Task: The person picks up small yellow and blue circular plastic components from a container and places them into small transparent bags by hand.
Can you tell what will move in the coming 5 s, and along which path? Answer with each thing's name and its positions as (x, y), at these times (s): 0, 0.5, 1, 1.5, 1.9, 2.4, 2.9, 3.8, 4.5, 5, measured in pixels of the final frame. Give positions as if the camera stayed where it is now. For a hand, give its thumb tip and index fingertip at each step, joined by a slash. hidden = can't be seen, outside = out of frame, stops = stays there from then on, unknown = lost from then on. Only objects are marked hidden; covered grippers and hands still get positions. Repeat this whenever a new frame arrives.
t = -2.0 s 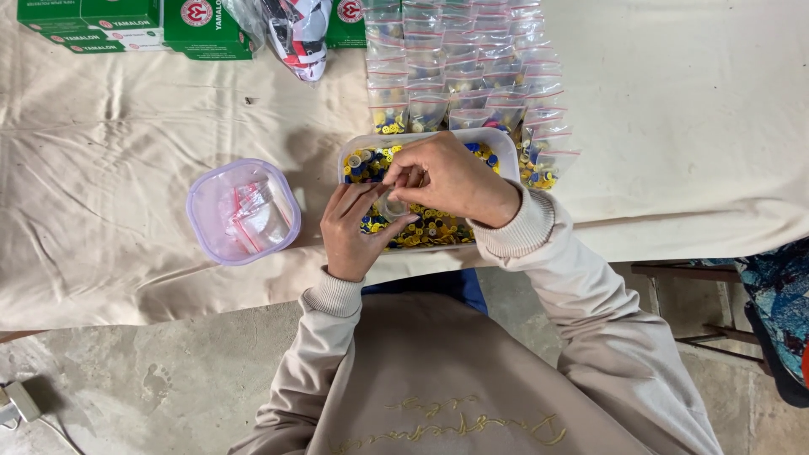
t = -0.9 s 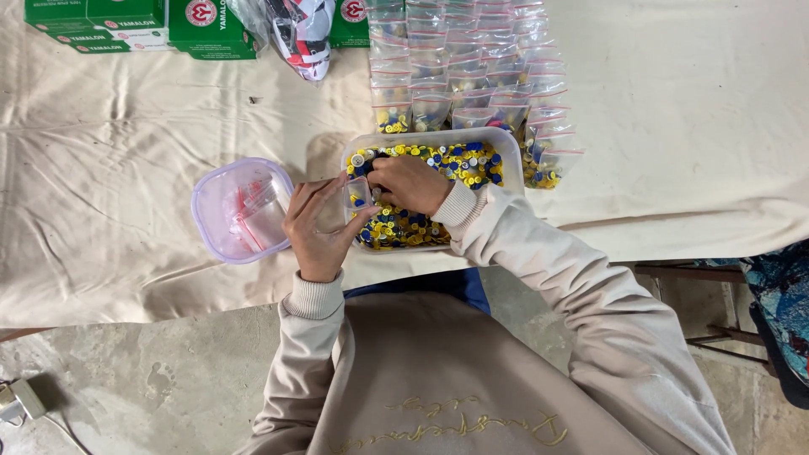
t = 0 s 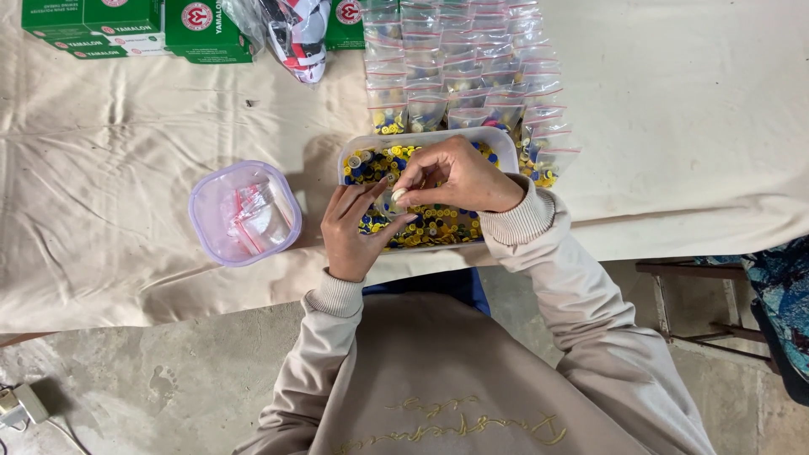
pinch of white and dark buttons: hidden hidden hidden hidden hidden (405, 168) (408, 192) (396, 202) (396, 199) (386, 208)
left hand: (411, 213)/(385, 184) (414, 212)/(388, 183) (411, 212)/(386, 188) (397, 206)/(369, 179) (398, 206)/(370, 178) (405, 211)/(379, 182) (413, 211)/(388, 185) (409, 209)/(388, 187) (408, 208)/(388, 185) (405, 208)/(379, 184)
right hand: (398, 201)/(395, 190) (400, 193)/(393, 186) (397, 193)/(389, 189) (397, 176)/(393, 170) (392, 180)/(385, 171) (403, 172)/(402, 165) (410, 195)/(405, 192) (397, 199)/(394, 201) (393, 204)/(391, 201) (393, 180)/(391, 167)

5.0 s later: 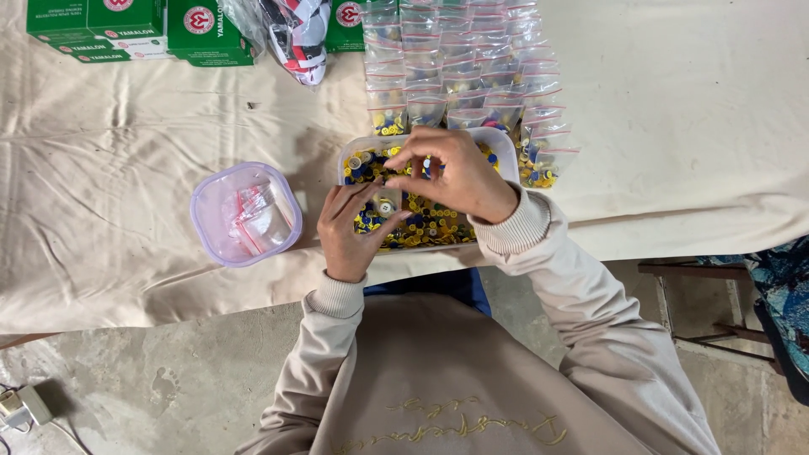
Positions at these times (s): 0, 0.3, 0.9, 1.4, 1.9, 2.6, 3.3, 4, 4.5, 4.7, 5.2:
small clear zip bag: (387, 203) (371, 197) (377, 199) (392, 202) (393, 203) (394, 204) (393, 204) (378, 195) (380, 196) (382, 196) (385, 200)
pinch of yellow and blue buttons: hidden hidden hidden (406, 180) (402, 192) (400, 198) (399, 191) hidden hidden hidden hidden
left hand: (404, 207)/(379, 184) (390, 204)/(362, 178) (394, 207)/(366, 179) (412, 210)/(385, 184) (410, 209)/(387, 185) (409, 209)/(386, 187) (412, 208)/(388, 186) (396, 203)/(368, 177) (397, 205)/(369, 177) (399, 206)/(371, 177) (402, 210)/(377, 183)
right hand: (393, 179)/(391, 166) (404, 190)/(397, 172) (398, 190)/(400, 185) (406, 184)/(403, 174) (405, 194)/(398, 183) (400, 200)/(391, 189) (400, 190)/(392, 184) (416, 191)/(401, 174) (415, 200)/(406, 191) (414, 201)/(410, 195) (417, 189)/(416, 188)

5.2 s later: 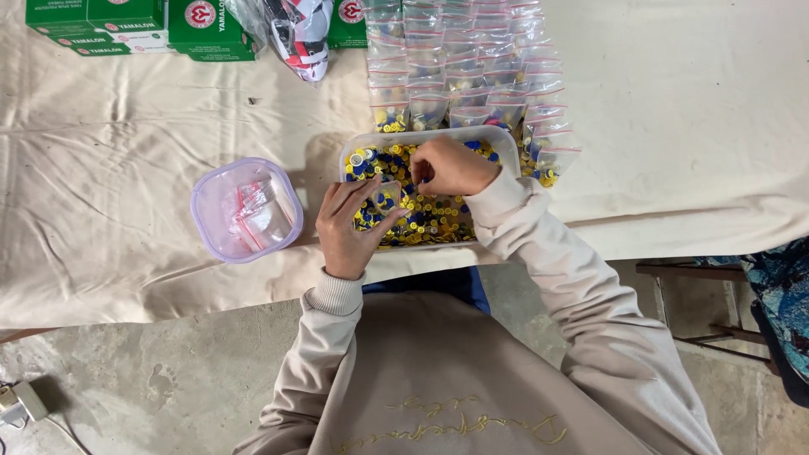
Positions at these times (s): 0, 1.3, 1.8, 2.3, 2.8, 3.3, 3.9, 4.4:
small clear zip bag: (387, 197) (392, 203) (369, 192) (360, 191) (375, 196) (393, 200) (391, 200) (368, 192)
pinch of yellow and white buttons: hidden hidden hidden hidden (399, 173) (402, 196) hidden hidden
left hand: (404, 207)/(379, 179) (413, 207)/(389, 183) (388, 199)/(360, 173) (381, 201)/(350, 172) (392, 204)/(366, 178) (409, 207)/(387, 180) (405, 206)/(381, 180) (385, 202)/(358, 174)
right hand: (418, 187)/(417, 185) (397, 195)/(392, 186) (385, 182)/(383, 174) (375, 196)/(379, 193) (399, 179)/(398, 170) (408, 202)/(401, 189) (398, 190)/(389, 173) (384, 194)/(383, 174)

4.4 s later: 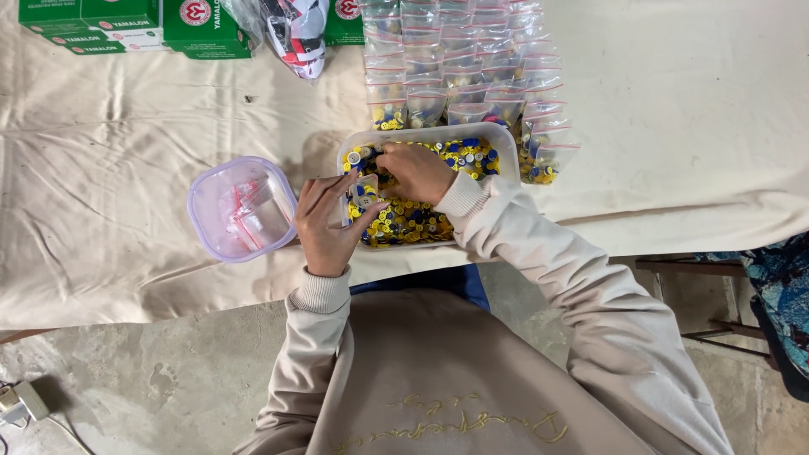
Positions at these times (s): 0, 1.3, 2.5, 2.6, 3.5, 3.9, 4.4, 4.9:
small clear zip bag: (365, 191) (384, 196) (396, 176) (399, 174) (312, 104) (312, 26) (338, 23) (338, 22)
left hand: (382, 200)/(354, 172) (401, 203)/(377, 180) (430, 201)/(413, 191) (418, 186)/(419, 184) (313, 97)/(310, 89) (307, 20)/(304, 16) (334, 22)/(334, 4) (337, 18)/(344, 5)
right hand: (382, 192)/(381, 172) (390, 187)/(387, 182) (410, 178)/(408, 176) (412, 167)/(405, 166) (465, 172)/(459, 160) (476, 197)/(473, 185) stops

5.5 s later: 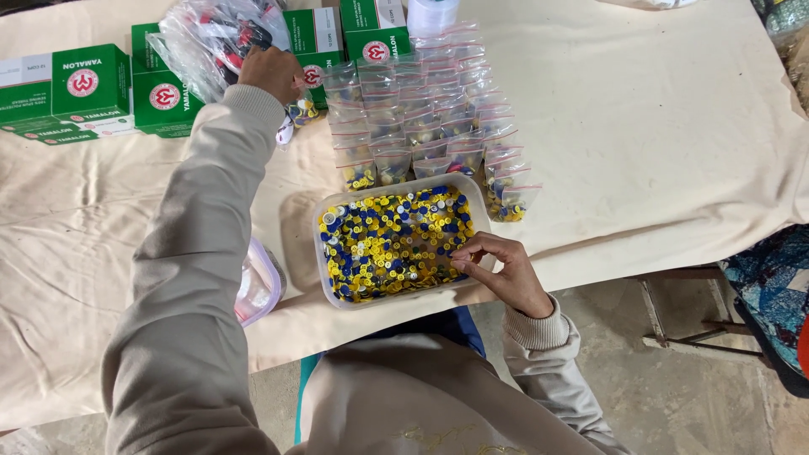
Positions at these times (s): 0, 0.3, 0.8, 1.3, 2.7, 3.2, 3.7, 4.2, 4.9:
small clear zip bag: (303, 104) (305, 105) (289, 121) stops
small clear zip bag: hidden hidden hidden hidden (377, 244) (407, 261) (362, 263) (375, 276) (386, 270)
left hand: (303, 90)/(303, 79) (306, 87)/(305, 79) (249, 73)/(241, 62) (230, 295)/(205, 274) (376, 275)/(328, 255) (398, 295)/(400, 301) (381, 284)/(387, 299) (355, 285)/(321, 264) (401, 275)/(385, 260)
right hand: (454, 266)/(451, 255) (454, 266)/(450, 256) (456, 264)/(452, 256) (445, 272)/(440, 264) (386, 274)/(391, 274) (398, 297)/(418, 295) (387, 266)/(384, 276) (405, 279)/(403, 269) (381, 276)/(391, 268)

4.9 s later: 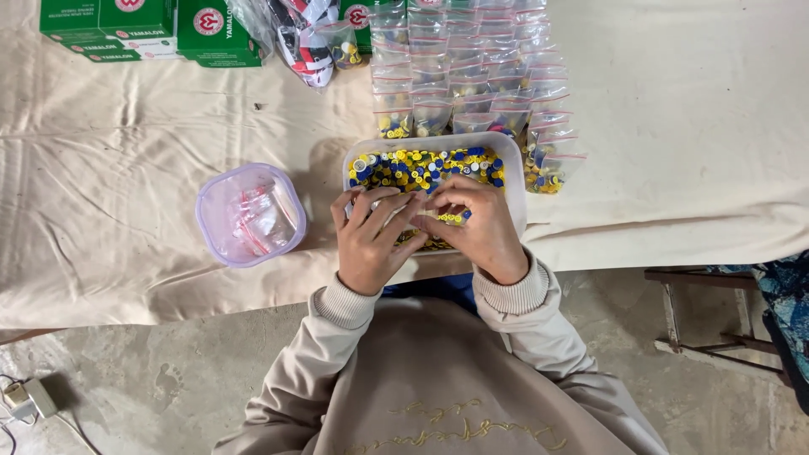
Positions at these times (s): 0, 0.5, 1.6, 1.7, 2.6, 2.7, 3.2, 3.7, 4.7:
small clear zip bag: (418, 212) (342, 189) (395, 204) (398, 205) (392, 204) (383, 204) (344, 200) (358, 206) (384, 199)
blue plastic button: hidden hidden (421, 171) (421, 178) (379, 192) (374, 193) (349, 201) (359, 209) hidden
left hand: (433, 220)/(419, 202) (368, 202)/(325, 171) (410, 216)/(380, 184) (414, 216)/(386, 183) (410, 215)/(384, 189) (400, 215)/(372, 188) (365, 210)/(326, 184) (378, 218)/(342, 190) (401, 208)/(373, 181)
right hand: (414, 216)/(424, 210) (386, 176)/(385, 169) (415, 182)/(414, 170) (416, 192)/(415, 178) (394, 192)/(394, 172) (391, 172)/(388, 163) (369, 195)/(358, 179) (363, 186)/(362, 178) (391, 190)/(388, 177)

